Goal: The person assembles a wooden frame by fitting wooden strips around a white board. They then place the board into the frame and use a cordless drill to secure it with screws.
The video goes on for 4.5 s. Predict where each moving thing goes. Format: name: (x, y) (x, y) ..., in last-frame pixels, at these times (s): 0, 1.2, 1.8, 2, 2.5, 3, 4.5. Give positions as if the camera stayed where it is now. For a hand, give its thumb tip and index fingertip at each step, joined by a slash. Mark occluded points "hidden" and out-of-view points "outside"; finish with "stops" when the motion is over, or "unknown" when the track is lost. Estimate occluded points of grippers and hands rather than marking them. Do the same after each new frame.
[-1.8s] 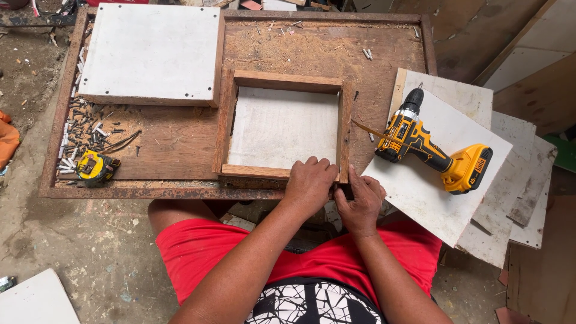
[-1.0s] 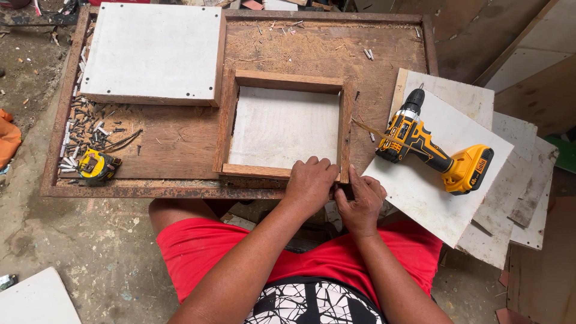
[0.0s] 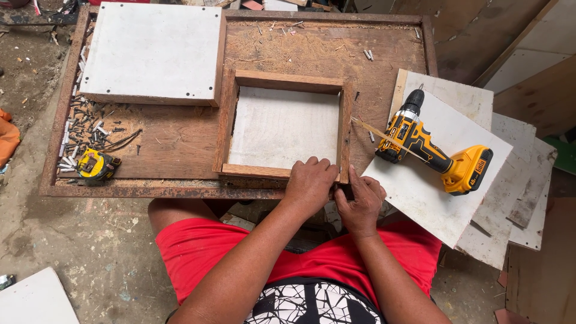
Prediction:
white board with three-sided wooden frame: (284, 127) (282, 133) (316, 51) (292, 72) (280, 106) (279, 102) (278, 108)
wooden strip with pink mark: (280, 172) (117, 202) (116, 219) (143, 213) (269, 203) (268, 167) (263, 163)
left hand: (328, 181)/(332, 175) (107, 200)/(125, 179) (126, 211)/(132, 186) (145, 201)/(150, 177) (254, 179)/(255, 189) (249, 156)/(245, 169) (252, 153)/(244, 162)
right hand: (342, 188)/(352, 168) (196, 168)/(203, 126) (382, 61)/(379, 57) (366, 106)/(364, 108) (343, 148)/(336, 149) (325, 154)/(341, 140) (318, 164)/(337, 147)

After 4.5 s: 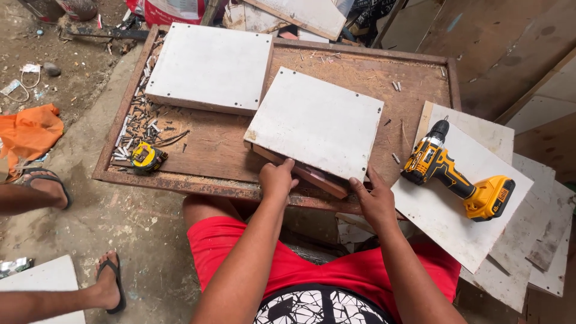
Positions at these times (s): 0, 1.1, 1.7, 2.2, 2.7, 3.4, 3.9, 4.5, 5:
left hand: (292, 160)/(281, 169) (272, 173)/(242, 128) (271, 161)/(242, 123) (269, 159)/(234, 124) (272, 159)/(247, 128) (274, 158)/(248, 131) (269, 167)/(251, 134) (327, 187)/(323, 189) (344, 181)/(342, 188)
right hand: (352, 176)/(369, 163) (354, 199)/(361, 164) (352, 191)/(351, 162) (351, 192)/(350, 164) (339, 194)/(354, 164) (342, 189)/(358, 159) (348, 192)/(360, 157) (358, 188)/(359, 159) (358, 189)/(360, 159)

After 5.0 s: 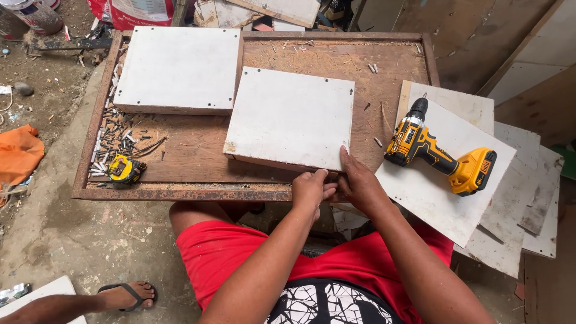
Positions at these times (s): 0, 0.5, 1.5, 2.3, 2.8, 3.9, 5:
left hand: (326, 170)/(325, 176) (322, 176)/(319, 177) (239, 160)/(224, 154) (241, 161)/(227, 152) (240, 160)/(227, 151) (303, 160)/(296, 140) (340, 206)/(339, 187)
right hand: (341, 176)/(339, 146) (341, 175)/(339, 147) (340, 176)/(339, 145) (341, 175)/(340, 144) (337, 175)/(338, 144) (335, 175)/(339, 145) (355, 169)/(351, 164)

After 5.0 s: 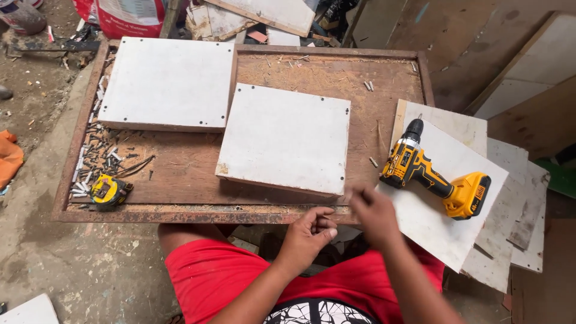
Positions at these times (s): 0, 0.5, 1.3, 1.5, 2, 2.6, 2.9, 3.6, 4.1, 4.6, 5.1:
yellow and black cordless drill: (422, 172) (422, 172) (424, 183) (416, 260) (380, 274) (365, 295) (367, 293) (402, 157) (385, 167) (378, 168) (375, 166)
small dark screw: hidden hidden hidden hidden (316, 206) (310, 223) (300, 227) (320, 169) (315, 184) stops
left hand: (336, 234)/(335, 214) (330, 241)/(331, 241) (297, 219)/(298, 212) (301, 199)/(303, 195) (307, 198)/(309, 195) (305, 216)/(302, 211) (300, 221)/(292, 212) (322, 170)/(324, 168) (320, 185)/(321, 183) (320, 186)/(320, 185) (320, 187)/(318, 188)
right hand: (350, 194)/(347, 189) (330, 247)/(331, 246) (416, 203)/(430, 179) (425, 250)/(433, 236) outside/(413, 309) (348, 301)/(350, 281) (353, 296)/(354, 280) (402, 193)/(387, 165) (376, 195)/(376, 181) (370, 194)/(369, 179) (367, 193)/(368, 183)

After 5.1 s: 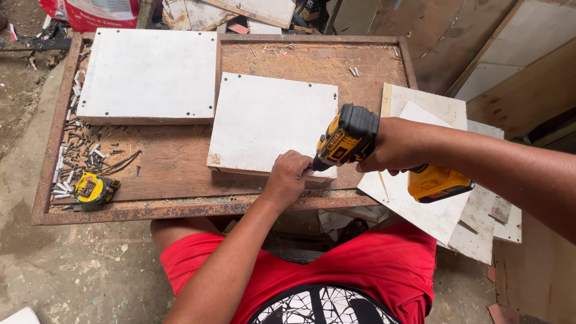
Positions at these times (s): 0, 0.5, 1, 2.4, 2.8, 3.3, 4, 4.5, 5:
yellow and black cordless drill: (368, 143) (359, 148) (355, 139) (355, 144) (355, 144) (353, 145) (348, 145) (343, 140) (373, 134)
left hand: (314, 171)/(312, 172) (311, 174)/(313, 173) (306, 176)/(305, 169) (302, 172)/(306, 167) (303, 173)/(307, 167) (305, 173)/(307, 164) (307, 174)/(308, 163) (308, 172)/(308, 165) (297, 177)/(305, 168)
right hand: (362, 170)/(362, 160) (363, 166)/(361, 164) (359, 158)/(355, 156) (363, 152)/(365, 158) (362, 155)/(365, 160) (362, 153)/(364, 160) (365, 147)/(362, 156) (361, 138)/(358, 149) (383, 158)/(372, 145)

